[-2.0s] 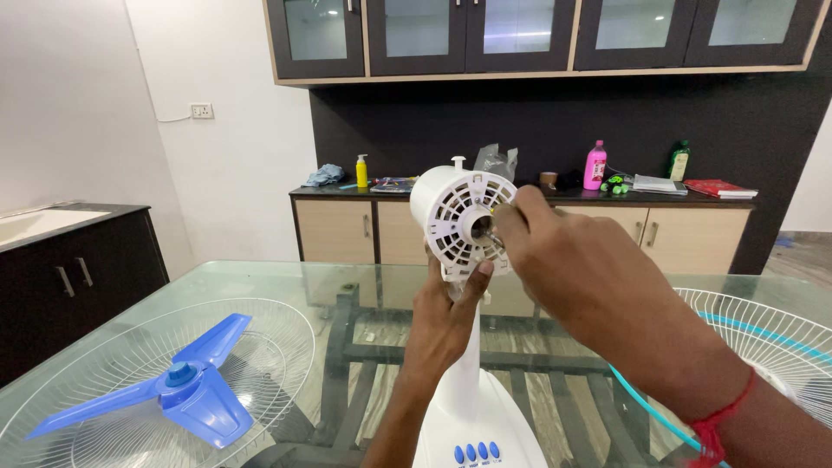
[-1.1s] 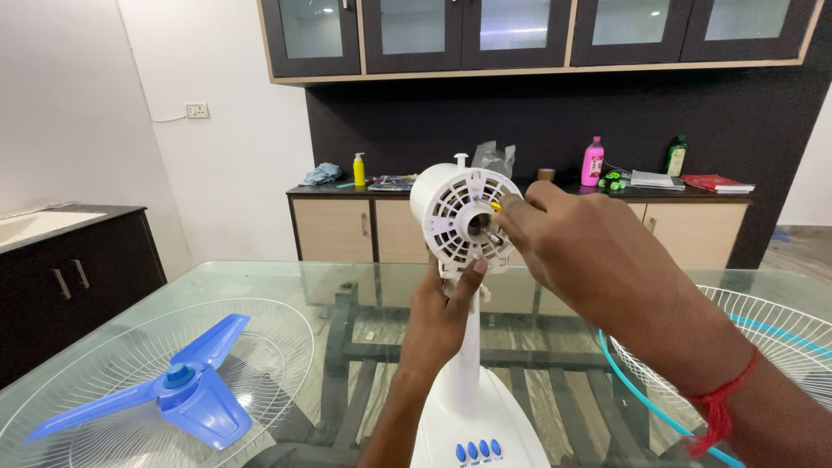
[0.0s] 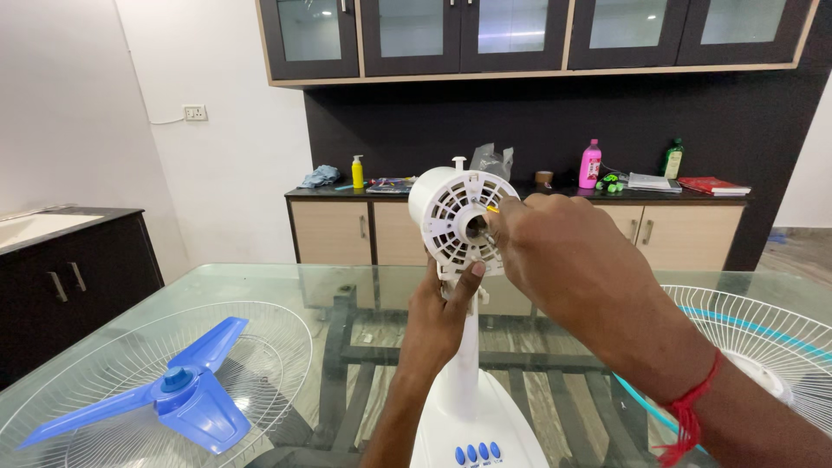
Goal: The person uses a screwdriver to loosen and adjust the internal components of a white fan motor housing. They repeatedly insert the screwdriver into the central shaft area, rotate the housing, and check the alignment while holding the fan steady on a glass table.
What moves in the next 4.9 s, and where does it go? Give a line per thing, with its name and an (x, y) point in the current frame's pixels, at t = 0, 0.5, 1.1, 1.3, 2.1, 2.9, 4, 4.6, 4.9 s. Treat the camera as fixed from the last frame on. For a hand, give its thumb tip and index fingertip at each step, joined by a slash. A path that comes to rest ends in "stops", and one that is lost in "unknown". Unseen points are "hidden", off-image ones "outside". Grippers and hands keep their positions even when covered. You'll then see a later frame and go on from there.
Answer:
yellow-handled screwdriver: (493, 211) (542, 233) (611, 316) (600, 331) (627, 459) outside stops
small metal screw: hidden hidden hidden hidden hidden hidden hidden (593, 320) (556, 291)
left hand: (480, 264)/(464, 249) (476, 269)/(457, 250) (468, 280)/(440, 282) (462, 280)/(438, 283) (447, 282)/(433, 278) (451, 282)/(432, 279) (452, 282)/(434, 279) (457, 278)/(420, 240) (451, 278)/(426, 246)
right hand: (494, 244)/(508, 226) (539, 237)/(546, 239) (594, 323)/(605, 309) (591, 331)/(596, 327) (617, 460)/(612, 430) (630, 409)/(621, 389) (599, 384)/(600, 381) (597, 333)/(595, 308) (566, 303)/(558, 285)

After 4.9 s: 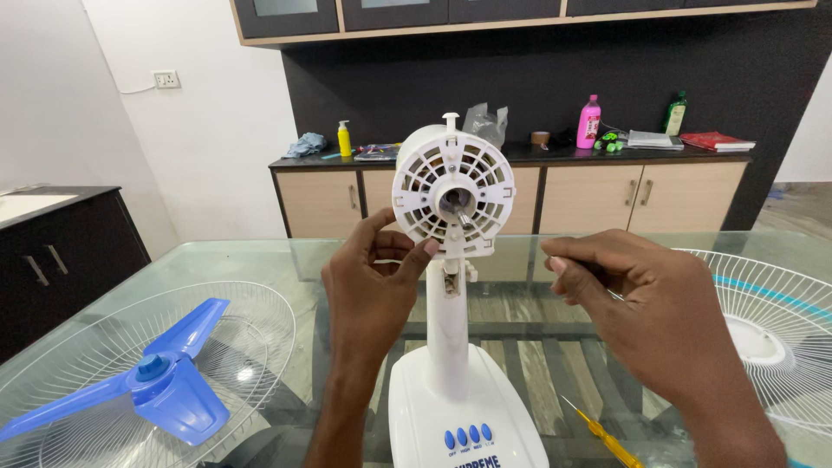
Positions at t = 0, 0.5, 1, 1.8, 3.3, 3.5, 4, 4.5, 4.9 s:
yellow-handled screwdriver: (606, 438) (606, 438) (606, 438) (606, 438) (606, 438) (606, 438) (603, 440) (601, 376) (595, 326)
small metal screw: (547, 257) (468, 232) (465, 231) (465, 224) (455, 224) stops
left hand: (432, 248)/(404, 214) (432, 246)/(407, 222) (441, 251)/(402, 215) (443, 248)/(398, 193) (442, 249)/(391, 197) (438, 248)/(394, 201) (437, 247)/(391, 200) (437, 243)/(375, 189) (444, 237)/(353, 175)
right hand: (557, 270)/(549, 251) (470, 243)/(472, 226) (475, 239)/(517, 209) (475, 227)/(534, 204) (535, 313)/(567, 313) (561, 377)/(588, 359) (589, 429)/(601, 409) (591, 378)/(595, 379) (588, 340)/(588, 318)

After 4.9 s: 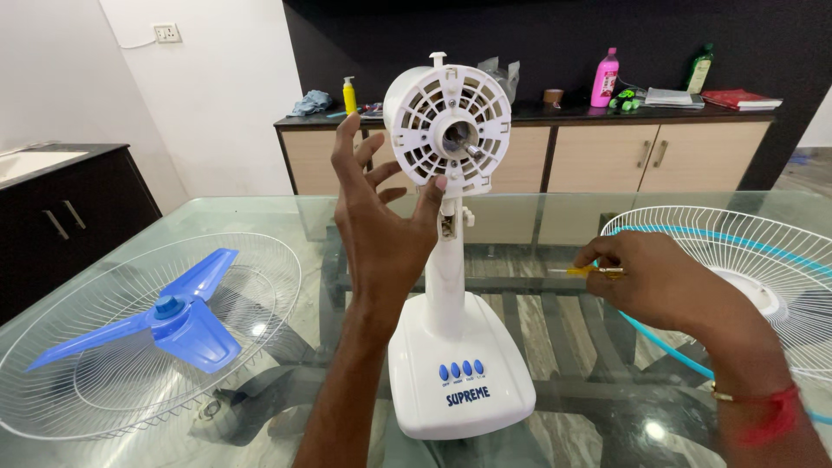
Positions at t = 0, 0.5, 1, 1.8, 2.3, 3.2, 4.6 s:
yellow-handled screwdriver: (590, 272) (578, 223) (522, 187) (518, 201) (514, 199) (500, 186) (509, 186)
left hand: (444, 181)/(353, 114) (456, 186)/(433, 164) (458, 184)/(434, 154) (477, 191)/(427, 148) (475, 191)/(426, 149) (472, 190)/(426, 147) (455, 189)/(453, 171)
right hand: (583, 288)/(585, 268) (563, 236)/(558, 212) (506, 196)/(515, 170) (506, 202)/(516, 188) (503, 204)/(510, 187) (493, 196)/(521, 181) (492, 193)/(507, 158)

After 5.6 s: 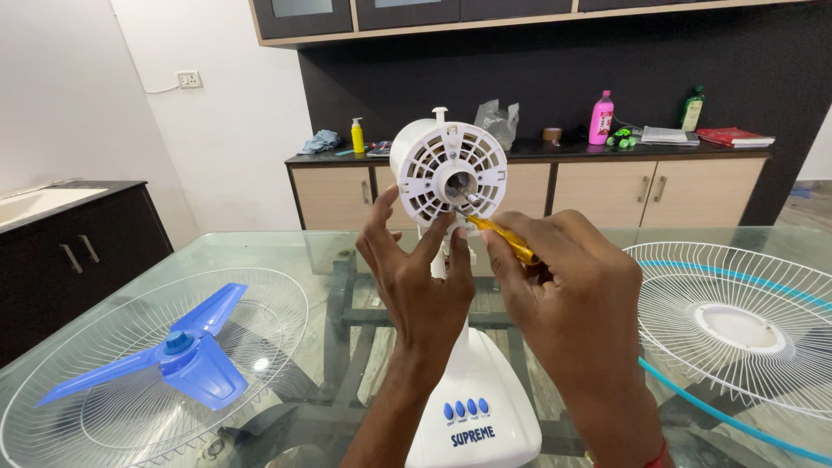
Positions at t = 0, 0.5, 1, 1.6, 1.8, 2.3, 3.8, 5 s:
left hand: (463, 238)/(454, 217) (460, 234)/(453, 212) (456, 233)/(450, 212) (456, 234)/(449, 210) (456, 233)/(447, 208) (456, 231)/(447, 208) (456, 231)/(446, 207) (441, 235)/(446, 209)
right hand: (491, 242)/(504, 218) (485, 259)/(498, 236) (485, 255)/(490, 222) (489, 241)/(500, 228) (492, 250)/(504, 225) (473, 249)/(506, 214) (484, 238)/(522, 258) (481, 245)/(490, 229)

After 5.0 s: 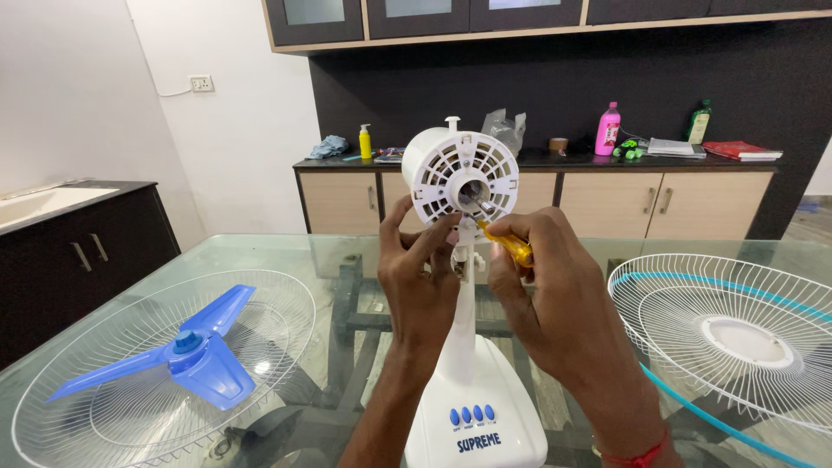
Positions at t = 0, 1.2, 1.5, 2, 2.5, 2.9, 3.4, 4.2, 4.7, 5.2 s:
right hand: (492, 250)/(501, 234) (504, 261)/(518, 234) (495, 254)/(502, 231) (490, 257)/(505, 247) (491, 267)/(532, 243) (504, 240)/(539, 257) (506, 258)/(538, 247) (488, 255)/(522, 266) (495, 251)/(513, 257) (504, 263)/(534, 252)

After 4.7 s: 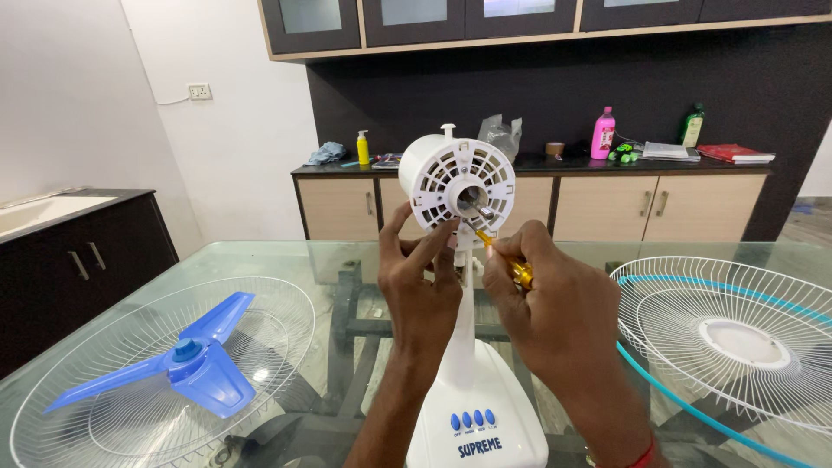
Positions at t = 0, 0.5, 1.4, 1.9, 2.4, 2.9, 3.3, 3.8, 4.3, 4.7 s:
right hand: (488, 257)/(507, 263) (498, 269)/(528, 257) (511, 253)/(538, 273) (505, 241)/(516, 238) (508, 266)/(517, 245) (495, 254)/(506, 247) (491, 259)/(493, 246) (487, 249)/(537, 220) (485, 260)/(505, 243) (485, 262)/(504, 242)

